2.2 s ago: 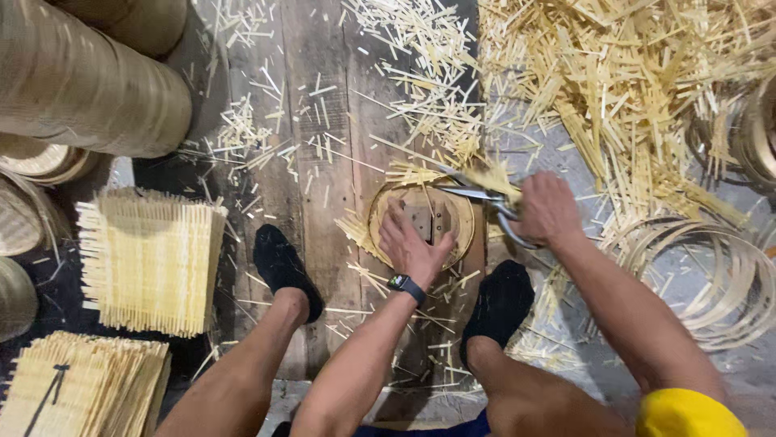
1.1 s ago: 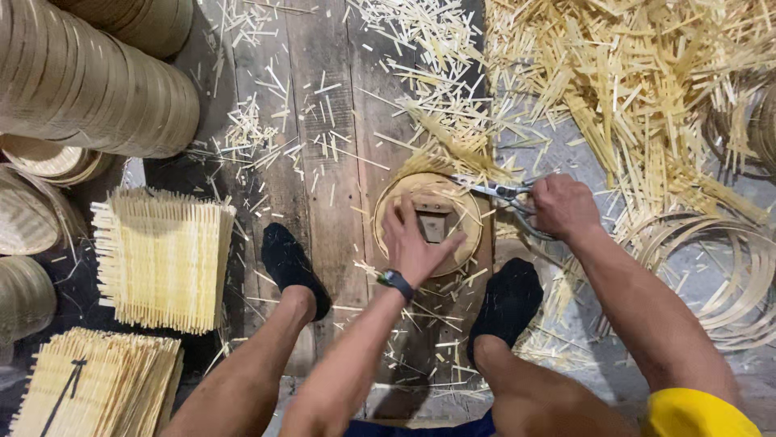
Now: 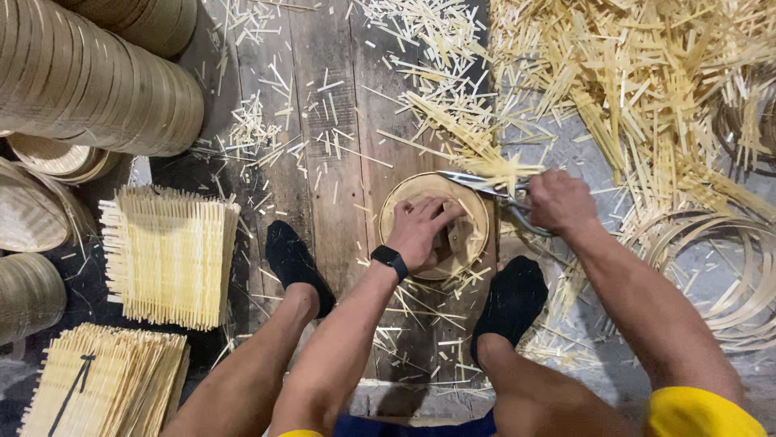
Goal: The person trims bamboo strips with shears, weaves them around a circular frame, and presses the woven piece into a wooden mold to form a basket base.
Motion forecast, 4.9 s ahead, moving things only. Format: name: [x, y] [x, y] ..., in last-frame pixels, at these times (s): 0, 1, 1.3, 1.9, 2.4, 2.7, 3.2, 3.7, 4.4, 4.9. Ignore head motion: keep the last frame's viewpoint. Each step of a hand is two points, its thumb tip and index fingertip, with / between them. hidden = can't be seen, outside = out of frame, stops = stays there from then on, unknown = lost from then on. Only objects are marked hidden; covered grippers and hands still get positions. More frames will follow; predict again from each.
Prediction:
metal shears: [507, 192] [509, 192] [580, 170] [587, 171] stops
round wooden mold: [436, 226] [436, 227] [434, 227] [448, 236] [445, 233] [447, 216] [444, 216] [445, 204] [461, 233] [499, 238]
round woven bamboo tray: [434, 225] [435, 225] [436, 226] [451, 233] [446, 231] [447, 216] [444, 215] [443, 198] [454, 207] [398, 239]
left hand: [429, 253]/[460, 208] [450, 255]/[464, 222] [412, 185]/[403, 177] [441, 185]/[436, 182] [398, 225]/[396, 222] [403, 239]/[404, 239] [419, 254]/[419, 249] [409, 239]/[398, 215] [432, 210]/[433, 196] [358, 240]/[360, 235]
right hand: [523, 201]/[546, 197] [519, 206]/[542, 201] [562, 203]/[598, 180] [493, 218]/[501, 218] [493, 232]/[497, 234] [491, 238]/[490, 238] [481, 243]/[480, 247] [509, 214]/[499, 217] [456, 245]/[455, 226] [519, 252]/[508, 232]

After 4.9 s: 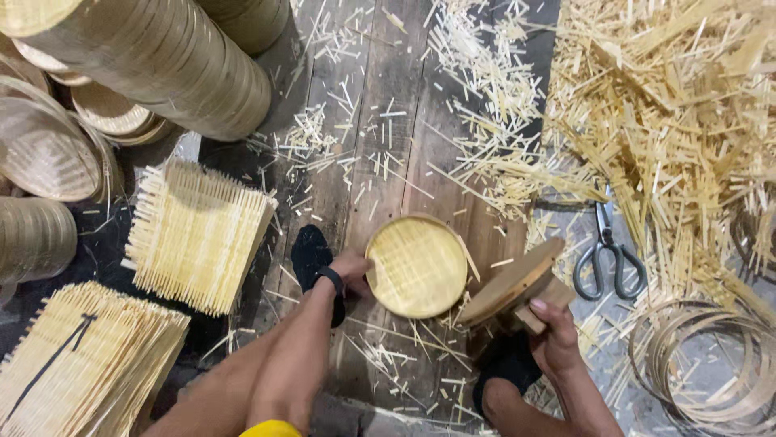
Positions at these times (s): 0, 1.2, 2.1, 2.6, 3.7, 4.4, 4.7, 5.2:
round wooden mold: [519, 286] [471, 248] hidden hidden hidden hidden hidden hidden
round woven bamboo tray: [416, 266] hidden hidden hidden outside stops
square woven bamboo mat: [199, 237] [197, 237] [451, 257] [459, 250] stops
thin bamboo hoop: hidden hidden hidden hidden outside [541, 374] [503, 412] [480, 320]
left hand: [374, 258]/[375, 254] [249, 254]/[242, 251] [440, 325]/[456, 311] [402, 249]/[397, 237] [388, 215]/[352, 191] [522, 274]/[531, 290] [472, 243]/[471, 302] [423, 213]/[432, 233]
right hand: [537, 304]/[527, 282] [515, 284]/[503, 291] [530, 265]/[523, 265] [517, 273]/[529, 271] [736, 410]/[738, 410] [544, 338]/[558, 314] [477, 326]/[472, 307] [444, 243]/[461, 223]

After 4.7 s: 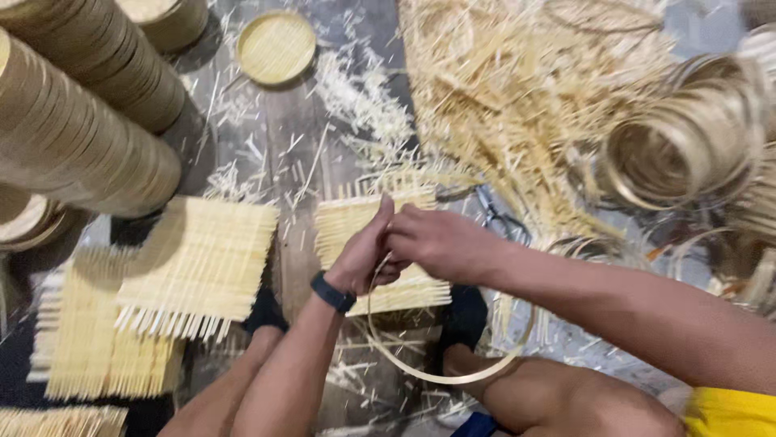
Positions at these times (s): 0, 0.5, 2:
thin bamboo hoop: [449, 313] [412, 267] [382, 232]
left hand: [383, 196]/[397, 242] [339, 197]/[352, 212] [334, 243]/[329, 235]
right hand: [407, 256]/[399, 241] [363, 211]/[371, 193] [427, 219]/[432, 210]

